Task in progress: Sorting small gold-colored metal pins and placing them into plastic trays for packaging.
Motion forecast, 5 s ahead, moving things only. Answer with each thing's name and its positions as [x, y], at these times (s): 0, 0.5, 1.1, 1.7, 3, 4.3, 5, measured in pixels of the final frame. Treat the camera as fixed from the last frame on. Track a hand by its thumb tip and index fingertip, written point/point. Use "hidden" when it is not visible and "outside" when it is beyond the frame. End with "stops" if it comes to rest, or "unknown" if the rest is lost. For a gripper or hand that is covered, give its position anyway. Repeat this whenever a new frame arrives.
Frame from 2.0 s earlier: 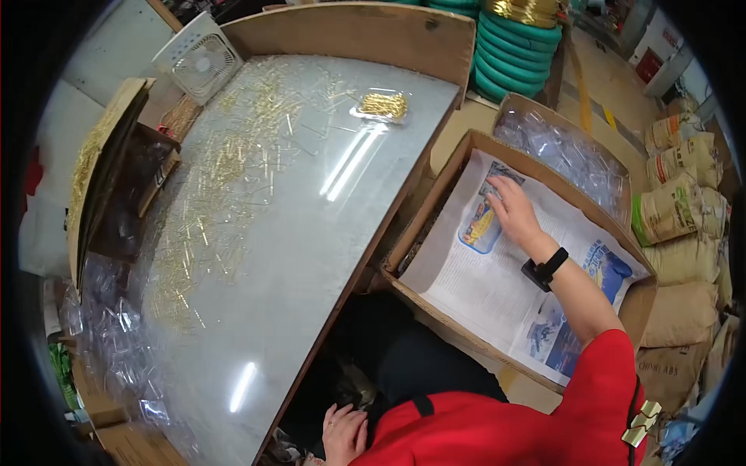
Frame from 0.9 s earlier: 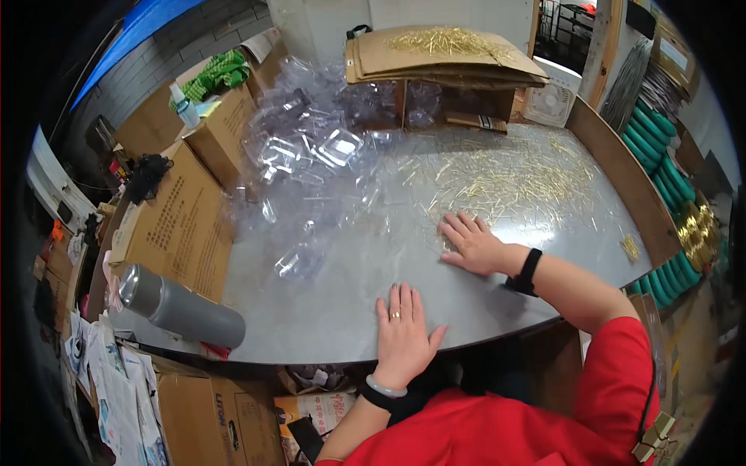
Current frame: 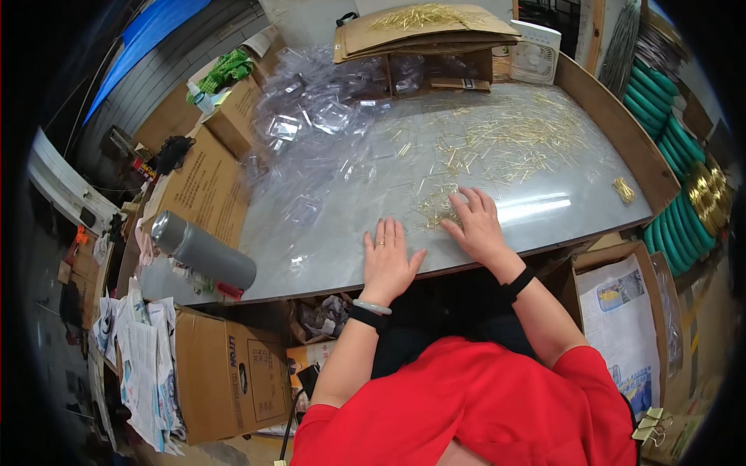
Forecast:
bunch of gold pins: [438, 210] [437, 226] [442, 216] [429, 209] [426, 220] [424, 219] [419, 228]
left hand: [421, 252]/[394, 222] [428, 267]/[411, 235] [554, 378]/[546, 396] [523, 378]/[532, 391] [539, 403]/[539, 427] [419, 283]/[418, 269] [419, 263]/[406, 227]
right hand: [446, 221]/[451, 196] [443, 234]/[443, 219] [453, 227]/[451, 215] [429, 235]/[430, 221] [427, 241]/[431, 213] [440, 241]/[435, 221] [429, 252]/[430, 222]

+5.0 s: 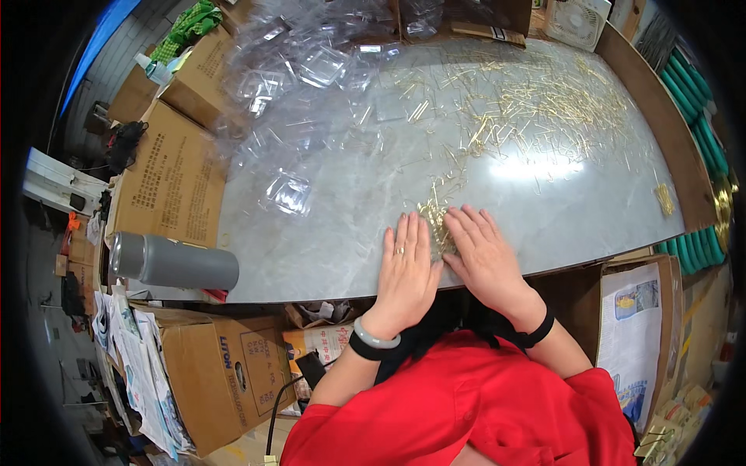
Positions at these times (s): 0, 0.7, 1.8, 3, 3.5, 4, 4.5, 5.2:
bunch of gold pins: [437, 221] [445, 243] [455, 235] [444, 242] [427, 251] [437, 246] [433, 249] [455, 243]
left hand: [434, 264]/[421, 220] [457, 263]/[432, 209] [457, 252]/[440, 213] [450, 257]/[430, 212] [423, 284]/[406, 225] [424, 269]/[411, 235] [422, 267]/[404, 231] [454, 258]/[446, 230]
right hand: [448, 253]/[452, 216] [468, 250]/[456, 232] [492, 216]/[485, 198] [456, 248]/[451, 219] [450, 268]/[444, 234] [447, 264]/[458, 222] [475, 254]/[455, 240] [483, 254]/[474, 221]

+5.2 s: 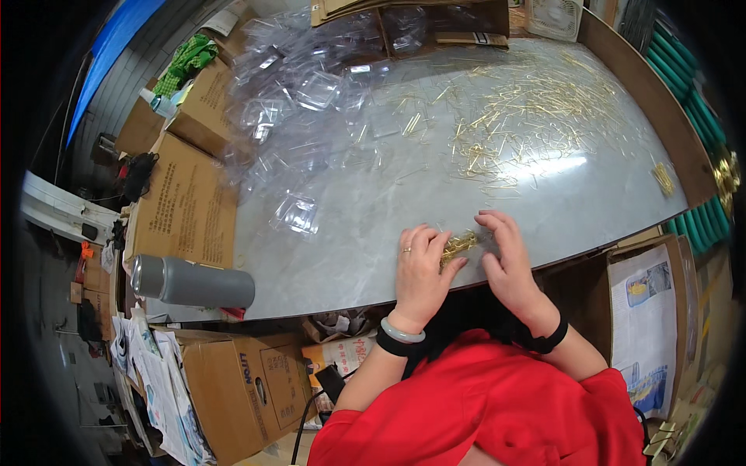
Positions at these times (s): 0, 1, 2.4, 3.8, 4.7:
bunch of gold pins: [458, 245] [432, 258] [447, 248] [472, 244] [463, 247]
left hand: [459, 260]/[448, 234] [441, 279]/[408, 222] [448, 269]/[433, 236] [461, 260]/[456, 218] [460, 259]/[452, 215]
right hand: [487, 254]/[474, 221] [452, 267]/[436, 225] [469, 261]/[453, 228] [485, 260]/[475, 213] [479, 242]/[463, 218]

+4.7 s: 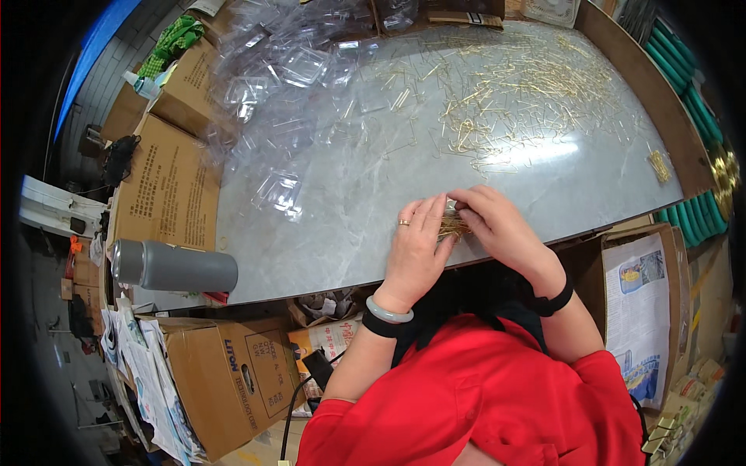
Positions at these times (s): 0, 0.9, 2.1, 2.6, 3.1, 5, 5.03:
bunch of gold pins: [452, 225] [449, 221] [437, 226] [439, 229] [430, 230] [438, 234] [437, 234]
left hand: [449, 238]/[441, 191] [444, 237]/[437, 198] [443, 240]/[430, 202] [440, 240]/[431, 203] [426, 252]/[414, 208] [445, 247]/[426, 193] [444, 247]/[423, 192]
right hand: [470, 219]/[453, 195] [461, 241]/[461, 184] [435, 243]/[436, 202] [444, 237]/[452, 216] [451, 243]/[440, 216] [454, 244]/[440, 202] [451, 244]/[437, 203]

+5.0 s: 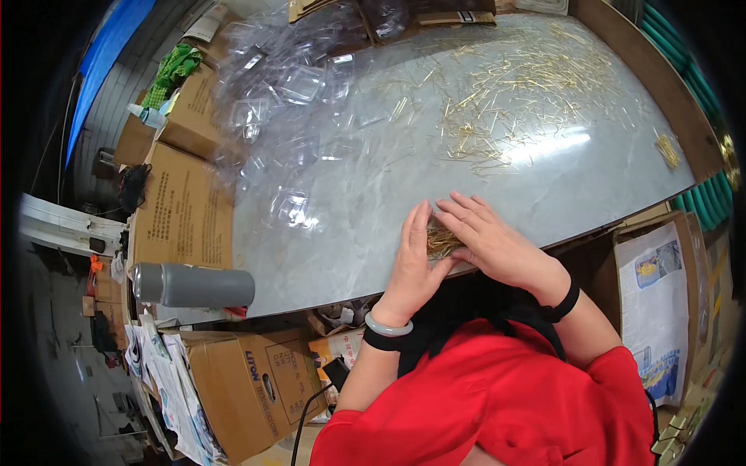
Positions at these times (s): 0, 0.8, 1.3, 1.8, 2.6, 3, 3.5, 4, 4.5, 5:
bunch of gold pins: [441, 241] [439, 247] [439, 236] [442, 239] [456, 224] [459, 220] [464, 216] [464, 216] [462, 226] [457, 306]
clear plastic tray: hidden hidden hidden hidden [336, 134] [363, 163] [426, 265] [441, 275] [468, 307] [461, 308]
left hand: [451, 253]/[425, 200] [437, 262]/[423, 230] [442, 254]/[424, 240] [444, 254]/[424, 227] [332, 147]/[323, 146] [351, 176]/[352, 182] [405, 283]/[408, 280] [411, 279]/[417, 255] [444, 304]/[454, 290] [445, 306]/[454, 282]
right hand: [457, 250]/[439, 211] [459, 249]/[445, 234] [458, 244]/[445, 222] [459, 253]/[446, 218] [467, 239]/[457, 203] [468, 231]/[463, 196] [456, 267]/[449, 251] [469, 274]/[458, 261] [487, 233]/[469, 215] [484, 310]/[464, 295]

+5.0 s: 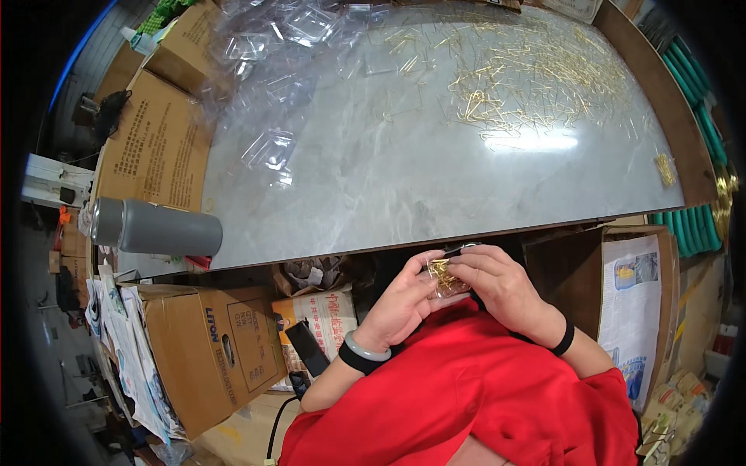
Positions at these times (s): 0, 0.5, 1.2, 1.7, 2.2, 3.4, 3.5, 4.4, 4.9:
bunch of gold pins: [446, 277] [435, 208] [456, 207] [455, 207] [448, 206] hidden hidden hidden [426, 218]
clear plastic tray: [450, 280] [439, 210] [456, 206] [454, 207] [449, 207] [401, 207] [399, 209] [414, 214] [423, 218]
left hand: [433, 276]/[444, 252] [438, 220]/[397, 175] [446, 228]/[441, 190] [446, 226]/[441, 191] [445, 227]/[440, 195] [424, 217]/[380, 174] [424, 217]/[380, 174] [441, 220]/[388, 172] [452, 231]/[393, 167]
right hand: [473, 285]/[455, 267] [454, 215]/[443, 200] [479, 200]/[479, 190] [468, 208]/[471, 206] [463, 205]/[466, 181] [401, 205]/[405, 194] [400, 206]/[403, 195] [409, 209]/[410, 200] [427, 206]/[430, 203]

